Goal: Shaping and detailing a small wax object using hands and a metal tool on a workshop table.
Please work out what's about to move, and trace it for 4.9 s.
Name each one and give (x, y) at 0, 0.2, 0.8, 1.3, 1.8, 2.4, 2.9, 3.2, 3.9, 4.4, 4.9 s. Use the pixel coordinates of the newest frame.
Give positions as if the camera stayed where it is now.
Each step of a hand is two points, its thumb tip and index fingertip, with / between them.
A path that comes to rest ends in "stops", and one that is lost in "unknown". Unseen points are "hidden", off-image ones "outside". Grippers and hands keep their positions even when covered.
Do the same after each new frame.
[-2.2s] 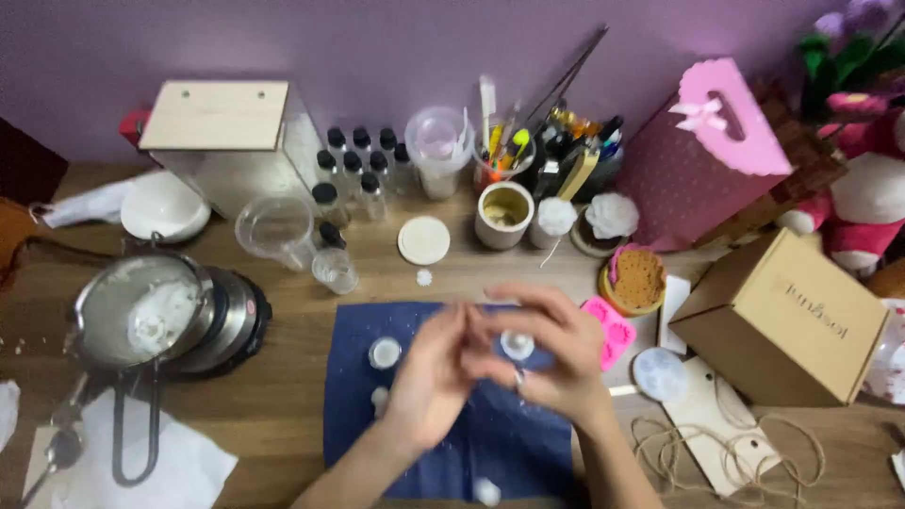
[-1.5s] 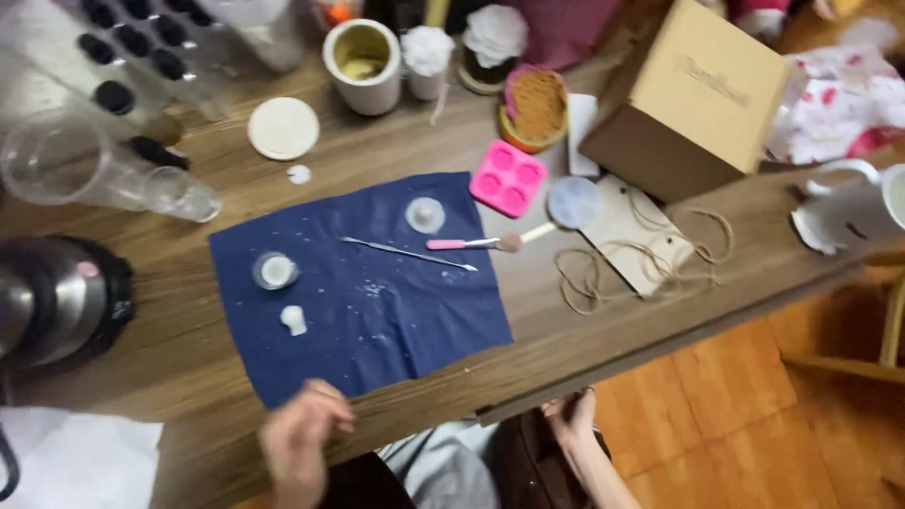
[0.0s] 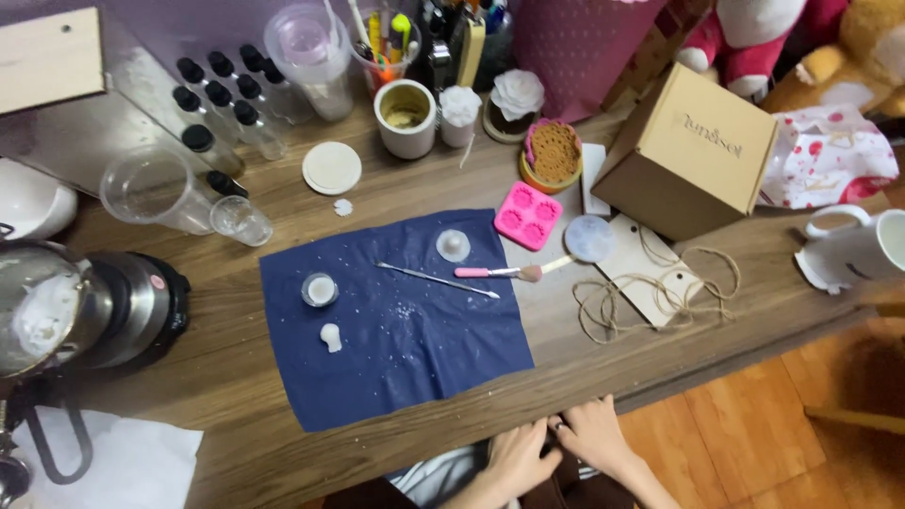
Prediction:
small white wax ball: hidden hidden hidden hidden hidden (288, 200) (274, 232) hidden hidden hidden hidden
left hand: (557, 451)/(548, 421) (563, 460)/(554, 406) (524, 478)/(548, 444) (402, 294)/(412, 283) (345, 239)/(326, 222) (322, 213)/(305, 204) (315, 233)/(324, 261) (324, 246)/(322, 269) (314, 217)/(322, 246) (328, 208)/(324, 186) (324, 208)/(327, 192)
right hand: (558, 424)/(565, 426) (566, 428)/(565, 429) (576, 423)/(574, 425) (402, 289)/(382, 287) (324, 253)/(305, 220) (340, 230)/(327, 221) (318, 256)/(328, 231) (321, 255)/(304, 236) (327, 233)/(306, 218) (339, 196)/(311, 179) (402, 185)/(386, 166)

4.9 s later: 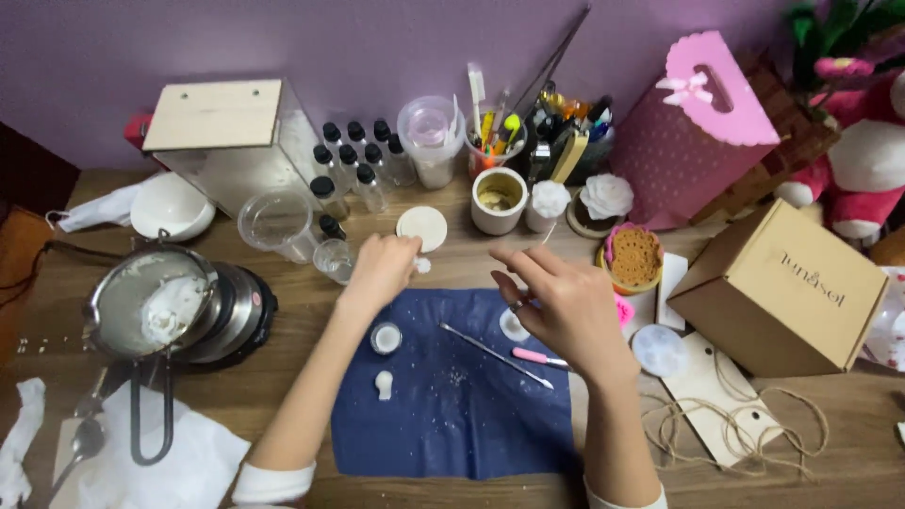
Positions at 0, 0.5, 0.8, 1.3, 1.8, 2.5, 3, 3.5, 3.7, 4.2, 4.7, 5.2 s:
small glass cup with white wax: (385, 338) (385, 338) (385, 338) (386, 336) (388, 334) (393, 276) (394, 293) (378, 334) (394, 322) (461, 325) (439, 311) (371, 302)
left hand: (411, 266)/(417, 252) (424, 272)/(426, 253) (426, 274)/(425, 256) (427, 336)/(410, 299) (400, 353)/(393, 318) (433, 280)/(405, 235) (422, 289)/(404, 258) (432, 321)/(399, 307) (461, 328)/(405, 268) (484, 358)/(444, 239) (430, 334)/(446, 278) (354, 259)/(361, 263)
right hand: (501, 279)/(491, 260) (549, 295)/(541, 280) (566, 308)/(559, 290) (541, 326)/(533, 298) (486, 333)/(479, 311) (449, 338)/(447, 320) unknown

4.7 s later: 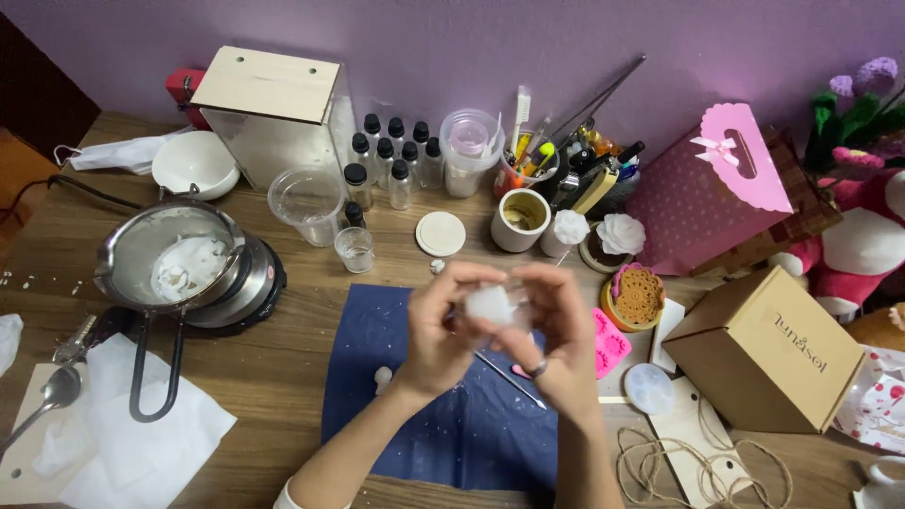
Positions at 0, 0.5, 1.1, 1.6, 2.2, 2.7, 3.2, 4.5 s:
small glass cup with white wax: (493, 307) (410, 288) (400, 284) (391, 286) (400, 276) (467, 313) (480, 310) (491, 335)
metal sculpting tool: (505, 376) (505, 376) (491, 368) (511, 312) (621, 329) (690, 380) (681, 396) (616, 427)
left hand: (495, 326)/(500, 277) (404, 245)/(408, 251) (396, 242)/(400, 237) (380, 239)/(405, 241) (355, 236)/(400, 237) (503, 411)/(514, 279) (523, 321)/(506, 289) (530, 328)/(501, 328)
right hand: (493, 332)/(518, 269) (473, 295)/(478, 296) (451, 347)/(463, 340) (555, 264)/(545, 265) (633, 344)/(634, 320) (671, 395)/(671, 372) (618, 365)/(636, 374) (561, 389)/(592, 410)

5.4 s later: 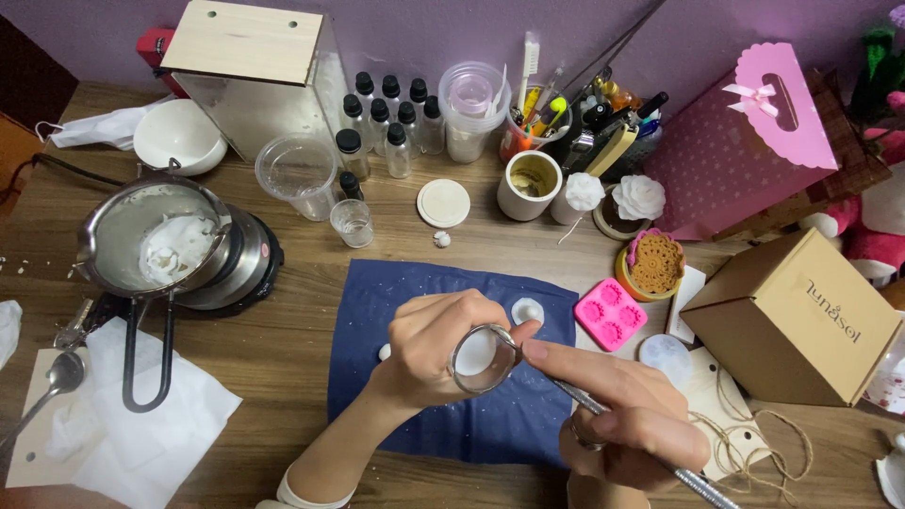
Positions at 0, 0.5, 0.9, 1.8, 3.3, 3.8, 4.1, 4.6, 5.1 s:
small glass cup with white wax: (482, 358) (482, 368) (478, 369) (483, 385) (493, 377) (492, 379) (490, 377) (499, 368) (479, 372)
metal sculpting tool: (622, 428) (627, 429) (615, 434) (640, 445) (659, 434) (645, 444) (652, 444) (646, 443) (596, 447)
left hand: (534, 325)/(499, 329) (540, 339)/(502, 340) (535, 338)/(498, 339) (532, 364)/(507, 360) (542, 367)/(504, 347) (537, 372)/(505, 350) (529, 384)/(481, 344) (538, 366)/(521, 330) (545, 340)/(509, 337)
right hand: (572, 400)/(617, 429) (559, 408)/(623, 434) (577, 402)/(611, 445) (577, 405)/(617, 445) (580, 398)/(580, 401) (566, 403)/(571, 415) (568, 399)/(580, 417) (594, 411)/(601, 415) (569, 432)/(570, 428)

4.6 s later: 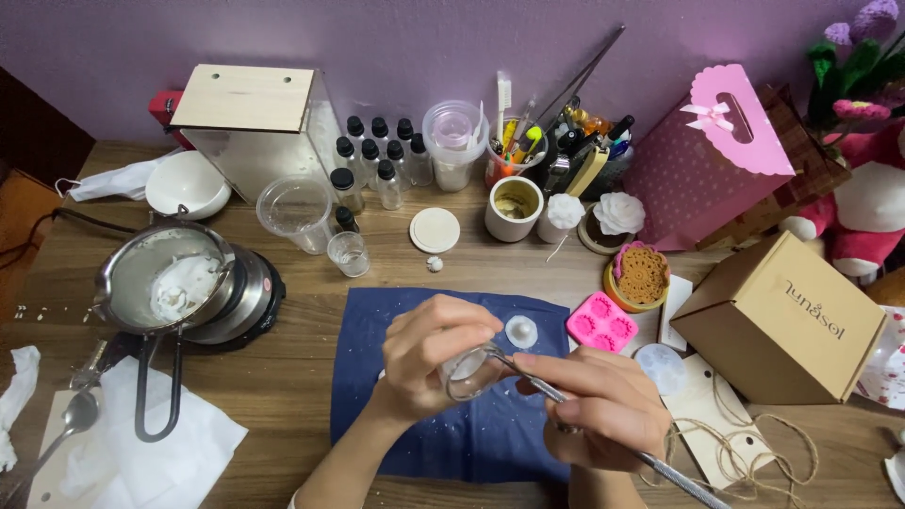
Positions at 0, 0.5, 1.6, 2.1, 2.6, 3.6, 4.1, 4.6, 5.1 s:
small glass cup with white wax: (471, 372) (456, 377) (453, 381) (449, 383) (453, 383) (457, 381) (462, 371) stops
metal sculpting tool: (605, 431) (556, 436) (554, 440) (555, 441) (555, 442) (549, 439) stops
left hand: (508, 368)/(489, 335) (515, 346)/(481, 344) (509, 344)/(477, 352) (504, 338)/(473, 352) (507, 341)/(479, 351) (512, 344)/(482, 353) (509, 352)/(456, 334) (508, 360)/(461, 326) (505, 356)/(465, 325)
right hand: (556, 405)/(566, 409) (533, 424)/(533, 420) (530, 428)/(533, 422) (527, 428)/(529, 427) (534, 429)/(539, 427) (528, 429)/(528, 428) (535, 440)/(537, 430) (527, 434)/(527, 428) (529, 434)/(530, 427)

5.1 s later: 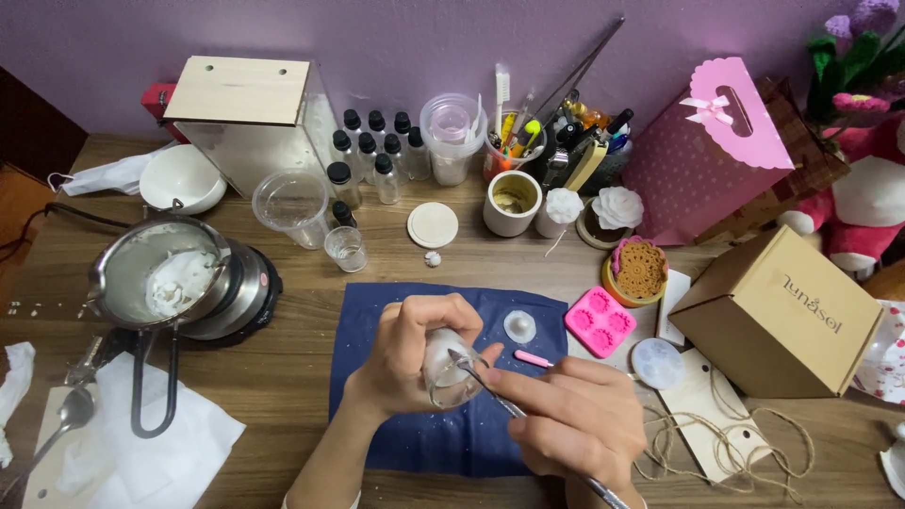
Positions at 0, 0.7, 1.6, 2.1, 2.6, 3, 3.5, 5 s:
small glass cup with white wax: (452, 369) (457, 366) (459, 368) (458, 372) (465, 371) (448, 390) (442, 393) (438, 396)
metal sculpting tool: (540, 433) (535, 433) (543, 429) (505, 444) (552, 445) (553, 438) (549, 440) (534, 443)
left hand: (501, 351)/(460, 320) (503, 357)/(462, 317) (496, 377)/(465, 332) (509, 377)/(469, 352) (473, 465)/(486, 344) (383, 421)/(497, 357) (385, 416)/(488, 356) (387, 394)/(471, 367)
right hand: (525, 429)/(526, 422) (517, 429)/(513, 418) (528, 419)/(516, 414) (484, 444)/(487, 425) (526, 436)/(544, 435) (529, 432)/(517, 416) (526, 440)/(515, 425) (532, 453)/(512, 432)

